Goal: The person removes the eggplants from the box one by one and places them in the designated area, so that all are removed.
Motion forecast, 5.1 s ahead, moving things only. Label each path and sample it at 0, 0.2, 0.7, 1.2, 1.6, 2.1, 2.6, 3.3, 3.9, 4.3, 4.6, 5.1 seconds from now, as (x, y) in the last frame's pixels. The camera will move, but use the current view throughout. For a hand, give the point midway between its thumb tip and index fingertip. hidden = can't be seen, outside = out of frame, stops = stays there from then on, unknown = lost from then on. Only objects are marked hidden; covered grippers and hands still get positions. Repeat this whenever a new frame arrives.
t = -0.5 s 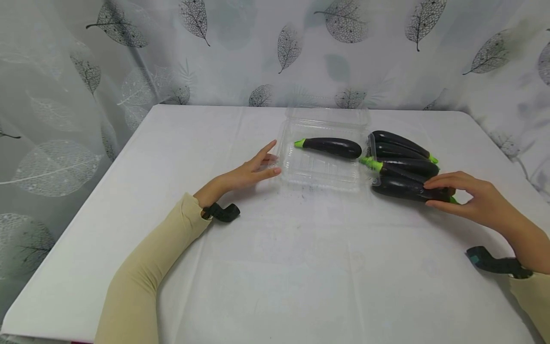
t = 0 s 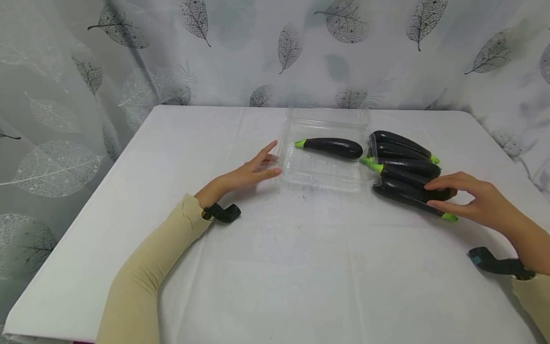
right hand: (434, 201) (434, 200) (427, 198) (424, 198) (415, 198) (400, 195) (393, 185) (375, 179) (363, 174) (359, 165) (354, 162) (345, 156)

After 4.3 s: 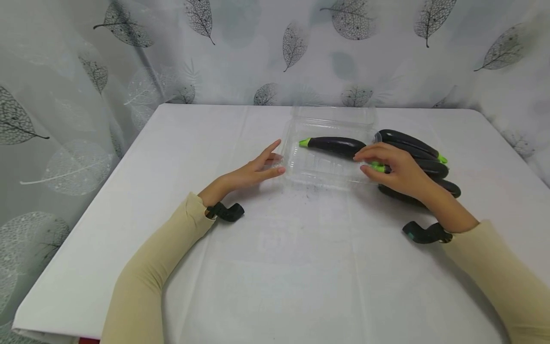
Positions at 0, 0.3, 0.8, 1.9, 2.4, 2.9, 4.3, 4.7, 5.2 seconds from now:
right hand: (363, 166) (358, 162) (350, 156) (345, 149) stops

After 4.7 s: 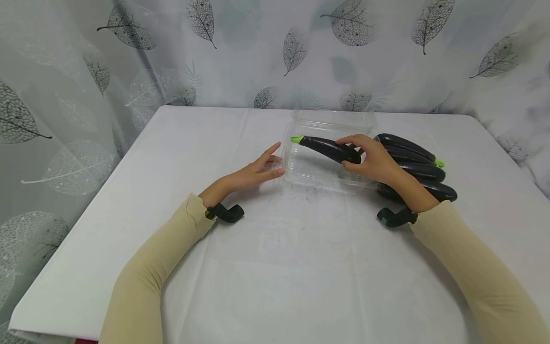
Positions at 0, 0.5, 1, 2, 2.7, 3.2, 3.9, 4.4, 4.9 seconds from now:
dark purple eggplant with green stem: (329, 149) (329, 149) (330, 147) (336, 146) (352, 149) (360, 152) (373, 163) (387, 172) (395, 181)
right hand: (343, 153) (342, 153) (343, 152) (351, 154) (368, 157) (376, 162) (393, 174) (407, 184) (415, 192)

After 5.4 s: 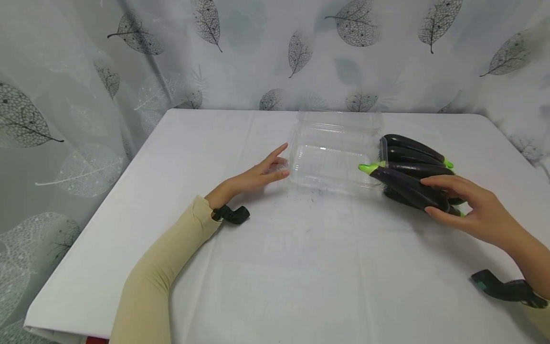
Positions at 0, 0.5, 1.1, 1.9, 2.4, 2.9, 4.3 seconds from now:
dark purple eggplant with green stem: (409, 187) (418, 193) (436, 200) (438, 214) (432, 217) (427, 220) (426, 220)
right hand: (429, 200) (440, 207) (455, 214) (458, 227) (452, 230) (448, 233) unknown

